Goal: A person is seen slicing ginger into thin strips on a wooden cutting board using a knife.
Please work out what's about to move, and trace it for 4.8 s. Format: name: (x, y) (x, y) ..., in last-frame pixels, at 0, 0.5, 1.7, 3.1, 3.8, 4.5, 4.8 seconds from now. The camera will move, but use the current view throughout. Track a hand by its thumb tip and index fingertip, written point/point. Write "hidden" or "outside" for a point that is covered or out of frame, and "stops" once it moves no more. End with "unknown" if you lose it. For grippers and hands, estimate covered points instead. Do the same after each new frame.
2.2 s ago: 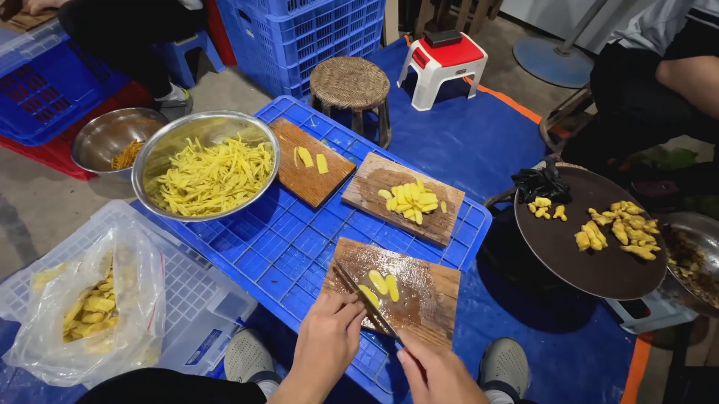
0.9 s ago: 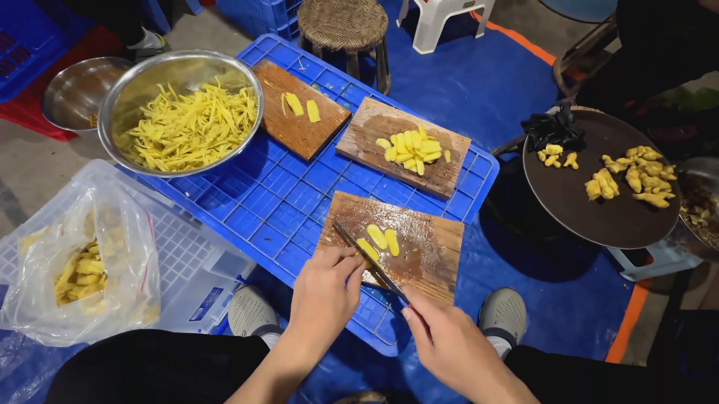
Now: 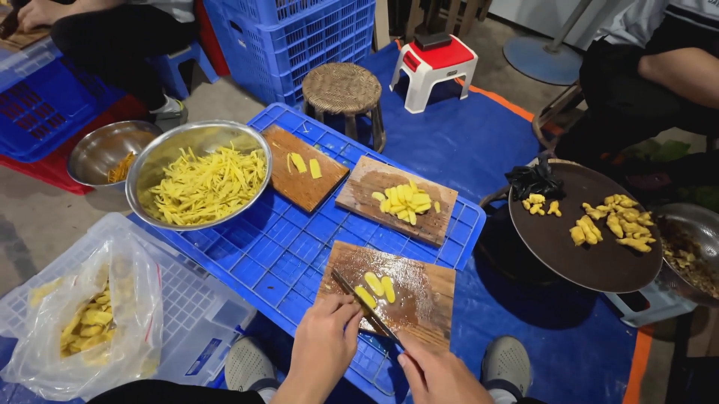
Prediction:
right hand: (400, 355)/(387, 324) (401, 357)/(387, 324) (403, 360)/(394, 346) (399, 358)/(386, 331) (402, 347)/(386, 326) stops

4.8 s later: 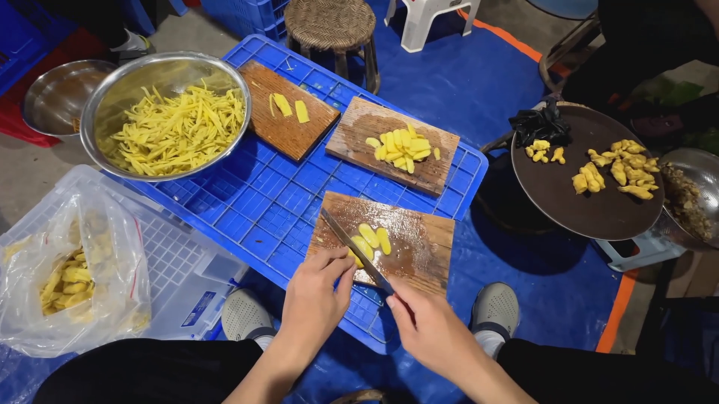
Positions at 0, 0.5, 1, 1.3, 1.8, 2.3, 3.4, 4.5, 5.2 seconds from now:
kitchen knife with red handle: (375, 273) (387, 270) (377, 273) (377, 275) (371, 274) (375, 281) (376, 274) (368, 272) (396, 272)
right hand: (390, 299)/(378, 276) (405, 298)/(387, 274) (396, 305)/(381, 282) (398, 306)/(381, 281) (389, 305)/(373, 276) (392, 313)/(381, 283) (396, 303)/(379, 283) (382, 298)/(370, 274) (416, 300)/(401, 277)

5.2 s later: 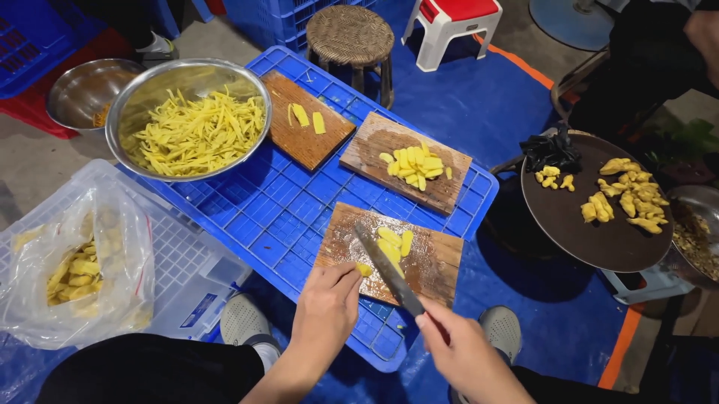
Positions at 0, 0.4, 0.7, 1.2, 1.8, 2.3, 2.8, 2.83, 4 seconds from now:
kitchen knife with red handle: (401, 288) (401, 288) (401, 280) (410, 268) (456, 273) (447, 289) (446, 301) (448, 301) (459, 208)
bunch of thin ginger slices: (392, 246) (392, 246) (392, 246) (392, 246) (392, 246) (385, 252) (384, 260) (385, 260) (414, 154)
left hand: (360, 280)/(362, 273) (367, 274)/(361, 261) (388, 288)/(387, 260) (386, 280)/(389, 269) (374, 281)/(371, 272) (374, 275)/(375, 267) (375, 274)/(379, 266) (374, 274)/(379, 266) (405, 169)/(410, 159)
right hand: (420, 319)/(405, 294) (418, 318)/(414, 285) (417, 325)/(415, 288) (425, 312)/(422, 282) (478, 291)/(459, 281) (471, 301)/(452, 288) (470, 312)/(450, 295) (470, 312)/(449, 303) (472, 223)/(460, 210)

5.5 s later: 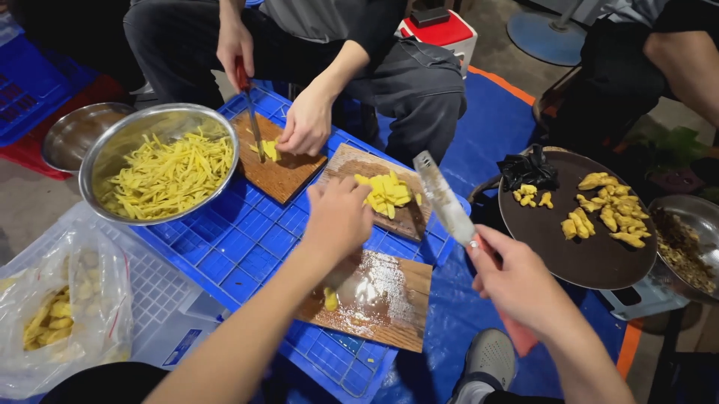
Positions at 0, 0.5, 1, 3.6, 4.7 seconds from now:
kitchen knife with red handle: (456, 220) (457, 228) (463, 233) (443, 227) (397, 308)
knobby peeled ginger root: hidden hidden hidden outside (336, 287)
left hand: (365, 208)/(369, 192) (326, 309)/(323, 299) (340, 292)/(334, 296) outside (336, 301)/(328, 286)
right hand: (472, 247)/(457, 230) (474, 257)/(462, 229) (479, 260)/(474, 230) (463, 248)/(449, 228) (421, 344)/(414, 317)

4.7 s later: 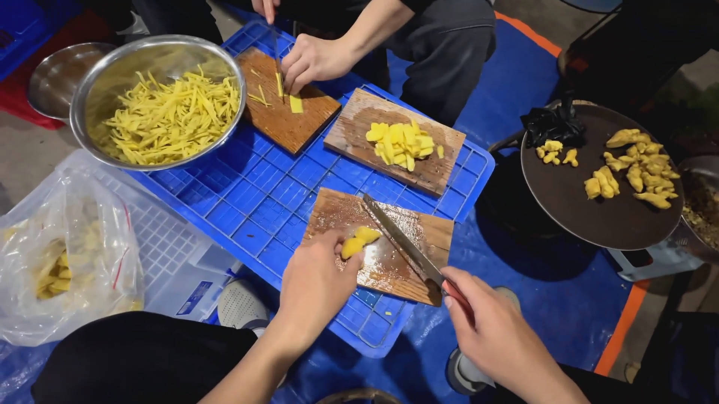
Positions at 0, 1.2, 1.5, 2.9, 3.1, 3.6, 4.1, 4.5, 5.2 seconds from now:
kitchen knife with red handle: (422, 264) (412, 284) (415, 271) (407, 273) (399, 274) (392, 276) (381, 264) (393, 277) (412, 269)
knobby peeled ginger root: (358, 241) (358, 243) (362, 246) (360, 245) (359, 244) (355, 248) (356, 248) (352, 248) (381, 248)
left hand: (359, 255)/(349, 240) (366, 266)/(353, 243) (368, 268)/(358, 244) (360, 255)/(346, 250) (354, 254)/(352, 244) (354, 254)/(346, 252) (355, 255)/(350, 253) (350, 253)/(340, 256) (378, 249)/(378, 249)
right hand: (449, 300)/(440, 273) (436, 318)/(421, 286) (432, 311)/(428, 272) (425, 305)/(419, 275) (421, 309)/(410, 272) (413, 311)/(401, 272) (402, 295)/(387, 269) (415, 303)/(406, 279) (434, 297)/(425, 270)

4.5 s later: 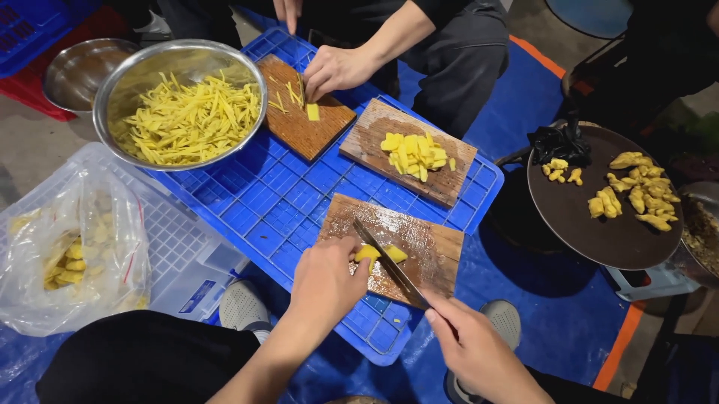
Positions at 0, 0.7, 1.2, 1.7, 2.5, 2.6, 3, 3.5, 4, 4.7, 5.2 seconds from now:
kitchen knife with red handle: (407, 285) (427, 279) (426, 282) (420, 276) (419, 284) (423, 285) (422, 276) (417, 271) (411, 270) (421, 275) (415, 271)
knobby peeled ginger root: (367, 255) (396, 257) (395, 250) (398, 255) (396, 253) (394, 250) hidden hidden hidden hidden hidden
left hand: (366, 260)/(355, 262) (393, 257)/(392, 257) stops
right hand: (429, 312)/(419, 289) (449, 307)/(439, 280) (444, 314)/(432, 282) (438, 308)/(425, 278) (435, 311)/(422, 285) (443, 311)/(429, 287) (442, 307)/(435, 283) (434, 298)/(425, 273) (425, 292)/(410, 267) (440, 302)/(425, 277) (430, 294)/(415, 269)

